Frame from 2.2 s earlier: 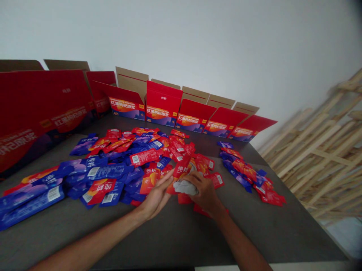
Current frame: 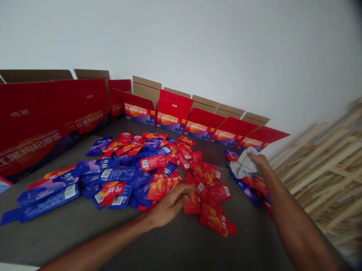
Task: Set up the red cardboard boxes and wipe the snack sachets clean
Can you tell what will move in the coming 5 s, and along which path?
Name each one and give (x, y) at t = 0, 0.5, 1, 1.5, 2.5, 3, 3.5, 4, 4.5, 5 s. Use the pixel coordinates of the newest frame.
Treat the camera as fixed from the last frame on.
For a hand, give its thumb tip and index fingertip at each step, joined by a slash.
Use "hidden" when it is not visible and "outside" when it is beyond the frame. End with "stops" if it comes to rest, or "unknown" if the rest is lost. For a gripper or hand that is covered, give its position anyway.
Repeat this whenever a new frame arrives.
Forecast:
grey-white wiping cloth: (244, 163) (220, 173) (205, 184) (213, 183) (195, 186) (195, 188) (200, 184) (189, 197) (203, 183) (191, 193)
red snack sachet: (192, 200) (194, 204) (192, 198) (183, 175) (187, 191) (186, 192) (188, 191) (188, 181) (190, 191) (189, 182)
left hand: (188, 197)/(197, 194) (191, 228)/(200, 202) (186, 208)/(196, 192) (173, 173)/(177, 167) (180, 184)/(189, 180) (180, 184)/(189, 179) (180, 185)/(189, 176) (181, 182)/(190, 175) (181, 183)/(192, 176) (182, 184)/(191, 179)
right hand: (247, 152)/(249, 154) (218, 157)/(217, 154) (203, 174)/(202, 173) (217, 180)/(222, 176) (202, 191)/(190, 180) (199, 194)/(188, 183) (204, 189)/(196, 177) (192, 202)/(180, 191) (207, 188)/(199, 176) (196, 198)/(184, 186)

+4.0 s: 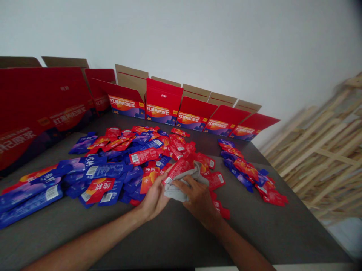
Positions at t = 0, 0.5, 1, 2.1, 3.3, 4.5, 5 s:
grey-white wiping cloth: (182, 187) (195, 173) (184, 183) (208, 169) (182, 190) (185, 181) (182, 188)
red snack sachet: (178, 171) (180, 181) (179, 173) (185, 200) (170, 183) (177, 193) (174, 180)
left hand: (172, 174)/(181, 166) (173, 175)/(184, 167) (173, 175)/(183, 170) (185, 193)/(188, 179) (169, 168)/(175, 166) (177, 176)/(182, 176) (174, 171)/(181, 169)
right hand: (185, 193)/(172, 182) (200, 177)/(191, 166) (190, 187)/(177, 178) (203, 174)/(204, 164) (186, 198)/(171, 192) (189, 185)/(180, 176) (187, 193)/(174, 185)

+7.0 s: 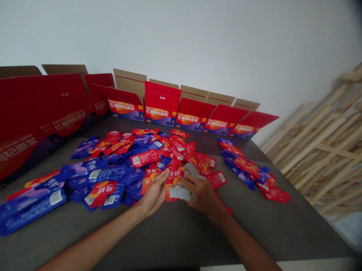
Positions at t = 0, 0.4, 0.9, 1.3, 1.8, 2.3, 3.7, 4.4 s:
grey-white wiping cloth: (184, 187) (184, 187) (183, 187) (183, 188) (185, 184) (191, 188) (234, 155) (204, 173)
red snack sachet: (174, 181) (174, 182) (174, 181) (174, 180) (175, 182) (174, 182) (223, 145) (223, 145)
left hand: (172, 170)/(179, 168) (173, 170)/(179, 167) (174, 172)/(180, 169) (173, 170)/(178, 165) (172, 172)/(177, 169) (170, 172)/(177, 170) (177, 177)/(182, 171) (177, 194)/(171, 173)
right hand: (184, 195)/(176, 184) (185, 196)/(175, 185) (181, 196)/(175, 185) (180, 199)/(174, 188) (182, 192)/(178, 182) (184, 186)/(182, 183) (237, 141)/(242, 145) (202, 160)/(201, 157)

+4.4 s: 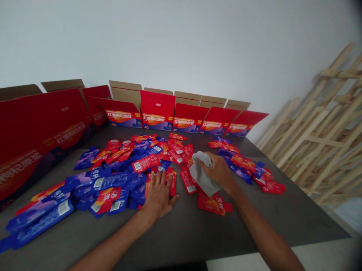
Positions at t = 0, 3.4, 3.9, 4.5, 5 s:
grey-white wiping cloth: (203, 172) (185, 189) (198, 176) (184, 192) (189, 181)
red snack sachet: (170, 181) (183, 172) (182, 181) (179, 174) (182, 187)
left hand: (179, 195)/(172, 176) (176, 179)/(182, 173) (187, 186)/(180, 170) (174, 177)/(175, 171) (178, 181)/(181, 175)
right hand: (200, 161)/(199, 158) (183, 195)/(179, 185) (194, 177)/(195, 172) (182, 198)/(175, 188) (188, 185)/(184, 176)

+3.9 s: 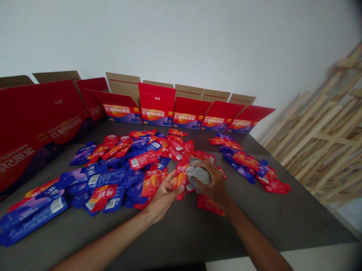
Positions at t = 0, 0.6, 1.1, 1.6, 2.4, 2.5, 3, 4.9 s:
grey-white wiping cloth: (197, 174) (182, 190) (188, 179) (191, 176) (191, 178) (186, 184) (191, 177) (229, 141)
red snack sachet: (180, 179) (178, 171) (181, 185) (181, 186) (181, 187) (181, 178) (180, 186) hidden
left hand: (185, 185)/(179, 167) (172, 175)/(173, 168) (176, 179)/(179, 172) (177, 180)/(180, 173) (179, 180)/(183, 172) (178, 179)/(181, 171) (179, 179)/(182, 172) (173, 180)/(176, 171)
right hand: (193, 175)/(194, 170) (181, 196)/(173, 186) (187, 183)/(183, 174) (189, 180)/(186, 170) (188, 181)/(185, 173) (185, 188)/(180, 179) (187, 181)/(186, 172) (229, 130)/(230, 131)

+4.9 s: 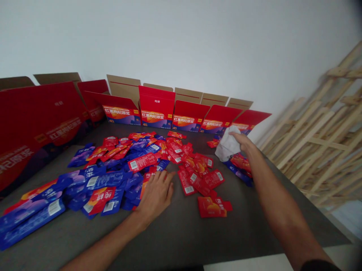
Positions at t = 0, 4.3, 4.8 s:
grey-white wiping cloth: (227, 145) (184, 184) (183, 186)
red snack sachet: (149, 181) (175, 190) (174, 185)
right hand: (227, 133)/(228, 134) (181, 191)/(178, 180) (180, 193)/(176, 183)

